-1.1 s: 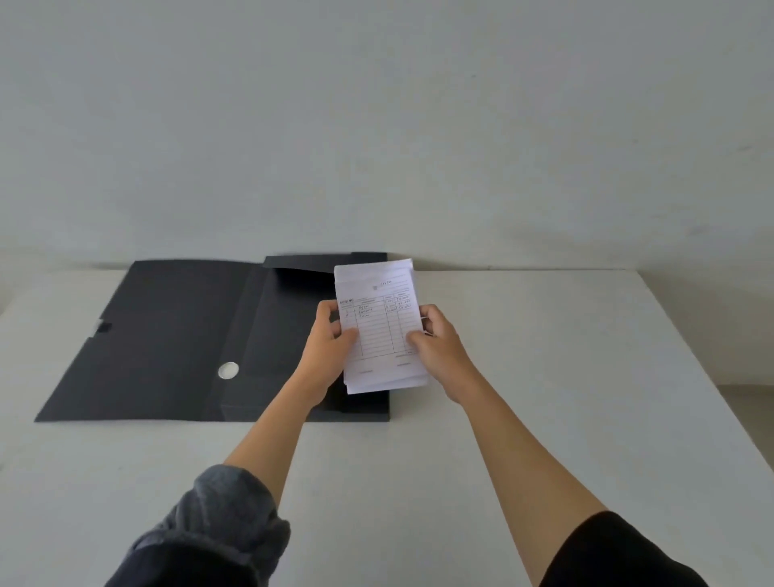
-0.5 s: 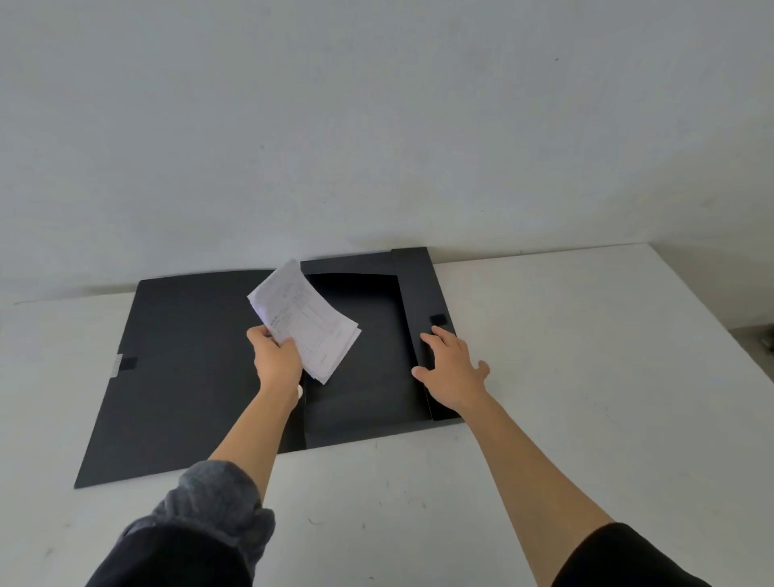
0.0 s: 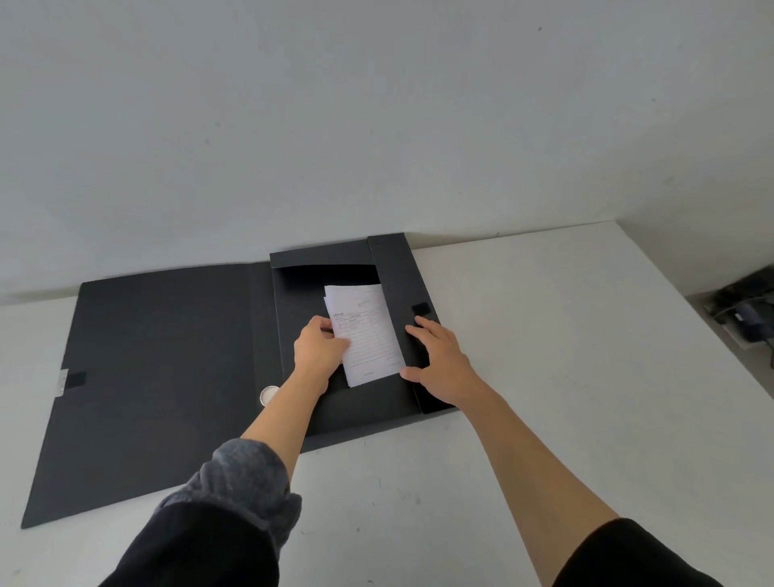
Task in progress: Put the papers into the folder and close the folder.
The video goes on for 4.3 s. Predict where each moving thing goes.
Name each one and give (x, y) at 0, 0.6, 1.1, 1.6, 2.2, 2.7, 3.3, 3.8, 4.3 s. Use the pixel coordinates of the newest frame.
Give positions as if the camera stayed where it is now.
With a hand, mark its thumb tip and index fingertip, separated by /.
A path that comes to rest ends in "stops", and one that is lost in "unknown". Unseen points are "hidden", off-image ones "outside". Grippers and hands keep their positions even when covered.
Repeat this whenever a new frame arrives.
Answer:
stack of white printed papers: (364, 333) (389, 333) (484, 318) (484, 318) (484, 318) (484, 318) (484, 318) hidden hidden
black box folder: (254, 361) (270, 357) (283, 355) (318, 347) (376, 334) (397, 334) (528, 323) (514, 319) (501, 318)
left hand: (343, 341)/(336, 328) (377, 333)/(362, 317) (264, 370)/(242, 341) (234, 370)/(216, 345) (238, 357)/(186, 338) (245, 297)/(240, 260) (536, 246)/(498, 209) (559, 303)/(522, 277) (533, 325)/(512, 291)
right hand: (401, 367)/(408, 322) (412, 363)/(419, 320) (323, 392)/(335, 349) (308, 389)/(318, 350) (361, 368)/(383, 333) (380, 358)/(390, 334) (580, 344)/(560, 355) (588, 346)/(562, 340) (563, 368)/(560, 335)

